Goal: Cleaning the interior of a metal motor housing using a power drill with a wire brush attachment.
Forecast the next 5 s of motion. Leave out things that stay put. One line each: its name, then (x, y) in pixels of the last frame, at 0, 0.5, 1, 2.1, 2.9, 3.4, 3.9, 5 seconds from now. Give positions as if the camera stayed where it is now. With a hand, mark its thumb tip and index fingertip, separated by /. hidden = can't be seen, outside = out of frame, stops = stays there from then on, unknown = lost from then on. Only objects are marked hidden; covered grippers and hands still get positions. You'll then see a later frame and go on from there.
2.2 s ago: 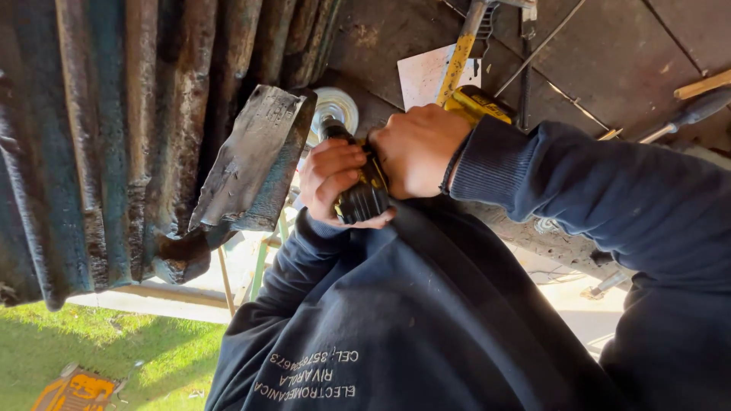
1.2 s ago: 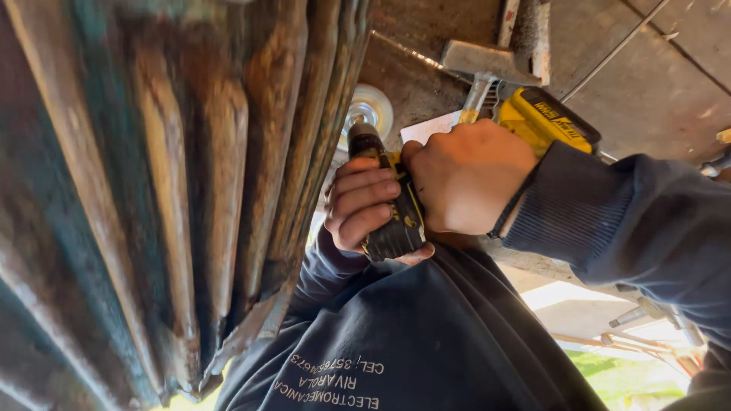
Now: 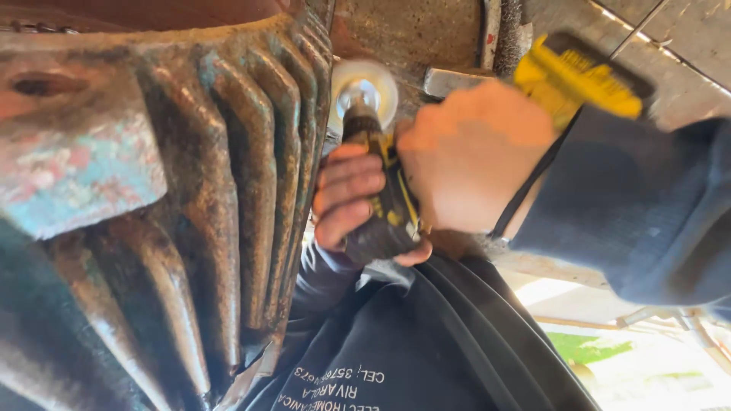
yellow and black cordless drill with wire brush: (394, 188) (380, 177) (395, 184) (473, 274) (446, 349) (353, 395) outside (411, 406)
left hand: (435, 246)/(365, 210) (424, 228)/(343, 199) (445, 244)/(361, 219) outside/(593, 354) (398, 408)/(399, 367) outside/(316, 391) outside outside/(338, 391)
right hand: (425, 178)/(443, 160) (420, 166)/(440, 141) (432, 167)/(455, 141) (478, 260)/(456, 235) (459, 360)/(442, 341) (382, 388)/(345, 383) outside/(368, 397) (440, 399)/(404, 384)

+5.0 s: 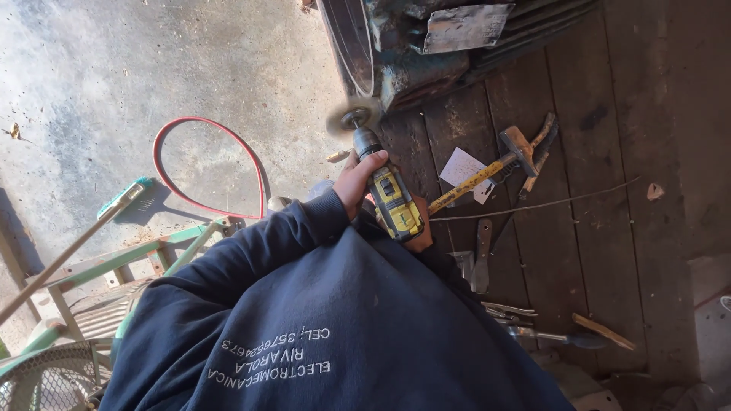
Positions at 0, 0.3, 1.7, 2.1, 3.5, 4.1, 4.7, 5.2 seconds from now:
yellow and black cordless drill with wire brush: (391, 194) (390, 192) (399, 203) (405, 192) (367, 187) (380, 171) (319, 152) (342, 105)
left hand: (388, 152)/(380, 150) (384, 151)/(375, 146) (384, 154)/(378, 132) (398, 134)/(396, 114) (341, 145)/(351, 129) (353, 129)/(364, 123) (316, 105)/(336, 106) (368, 76)/(394, 69)
right hand: (377, 220)/(380, 193) (377, 222)/(382, 203) (387, 210)/(386, 212) (393, 211)/(399, 202) (362, 204)/(360, 202) (362, 203)/(375, 183) (322, 195)/(341, 151) (338, 135)/(368, 110)

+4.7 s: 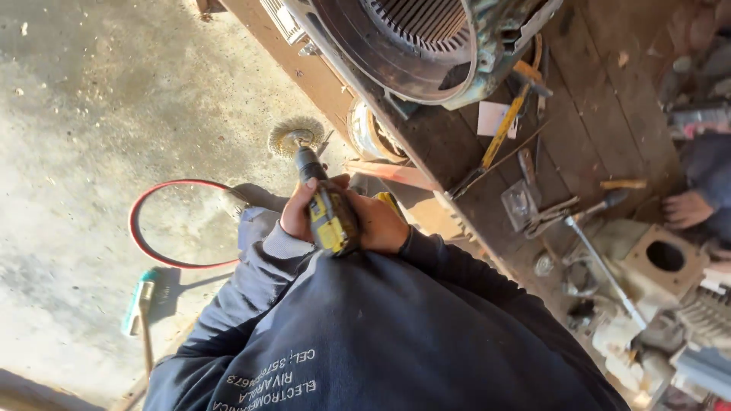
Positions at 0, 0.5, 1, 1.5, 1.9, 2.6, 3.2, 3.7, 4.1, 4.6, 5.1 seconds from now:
yellow and black cordless drill with wire brush: (329, 212) (329, 166) (350, 83) (355, 68) (353, 73) (355, 69) (353, 67) (368, 71) (378, 61) (378, 63) (369, 68)
left hand: (312, 180)/(323, 169) (343, 137)/(355, 116) (371, 74)/(367, 59) (374, 48)/(373, 44) (372, 54)/(372, 45) (381, 49)/(376, 40) (374, 48)/(371, 38) (386, 53)/(385, 42) (395, 47)/(392, 37) (397, 44)/(396, 36) (383, 49)/(382, 42)
right hand: (349, 244)/(342, 200) (335, 189)/(346, 156) (355, 102)/(367, 98) (364, 94)/(376, 89) (366, 93)/(378, 86) (366, 95)/(377, 81) (365, 89)/(376, 77) (380, 92)/(389, 71) (390, 81)/(401, 60) (393, 85)/(401, 67) (389, 87)/(396, 65)

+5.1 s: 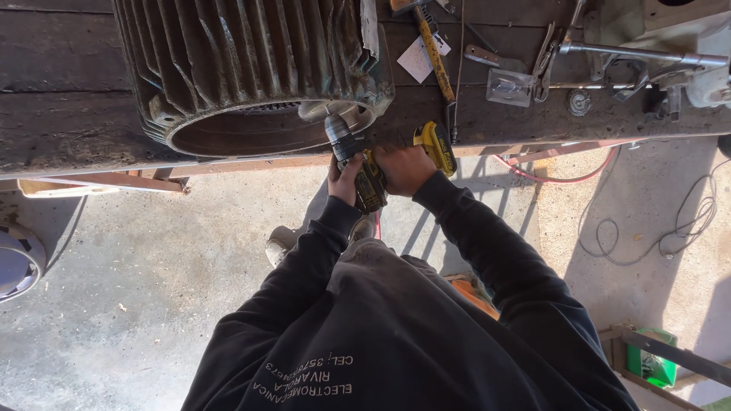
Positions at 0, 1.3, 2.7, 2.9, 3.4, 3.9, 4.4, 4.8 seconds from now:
left hand: (362, 158)/(354, 148) (363, 162)/(350, 148) (361, 163)/(349, 147) (358, 160)/(345, 145) (366, 157)/(357, 139) (359, 155)/(349, 143) (373, 153)/(365, 137) (359, 164)/(351, 153)
right hand: (392, 173)/(380, 154) (384, 179)/(378, 163) (382, 185)/(378, 167) (382, 185)/(379, 167) (387, 183)/(385, 165) (378, 183)/(378, 166) (395, 179)/(389, 157) (385, 187)/(378, 167)

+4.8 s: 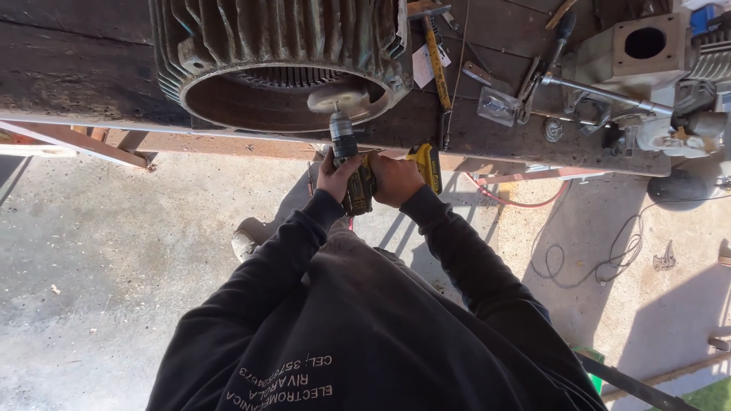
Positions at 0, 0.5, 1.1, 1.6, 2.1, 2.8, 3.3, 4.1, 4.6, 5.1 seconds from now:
yellow and black cordless drill with wire brush: (356, 178) (354, 173) (350, 175) (354, 184) (355, 187) (354, 186) (356, 175) (337, 164) (319, 169) (318, 190)
left hand: (362, 157)/(353, 146) (361, 154)/(351, 145) (359, 153)/(349, 146) (362, 159)/(352, 151) (363, 164)/(352, 155) (360, 162)/(351, 152) (361, 152)/(349, 140) (343, 141)/(333, 132) (326, 148)/(318, 144) (327, 168)/(319, 164)
right hand: (382, 184)/(378, 164) (376, 183)/(374, 165) (368, 183)/(363, 160) (377, 189)/(373, 171) (375, 191)/(374, 179) (375, 187)/(375, 177) (379, 180)/(376, 167) (357, 166)/(353, 151) (340, 177)/(338, 159) (338, 196)/(337, 181)

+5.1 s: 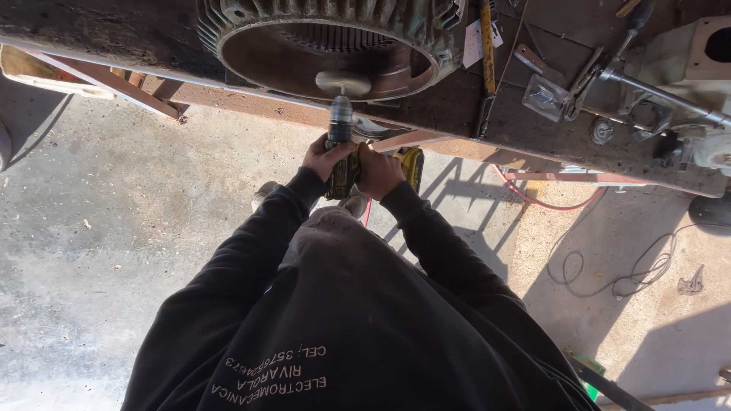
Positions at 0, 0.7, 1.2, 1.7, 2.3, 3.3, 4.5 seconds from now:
yellow and black cordless drill with wire brush: (344, 166) (344, 164) (346, 156) (350, 156) (353, 159) (361, 159) (365, 159)
left hand: (358, 145)/(349, 138) (358, 141)/(352, 133) (358, 135)/(353, 128) (362, 133)/(359, 127) (363, 133)/(358, 121) (369, 132)/(364, 119) (374, 131)/(368, 133)
right hand: (362, 175)/(364, 158) (364, 171)/(366, 155) (364, 164)/(368, 150) (370, 161)/(373, 150) (373, 166)/(377, 155) (378, 153)/(380, 141) (385, 162)/(388, 152)

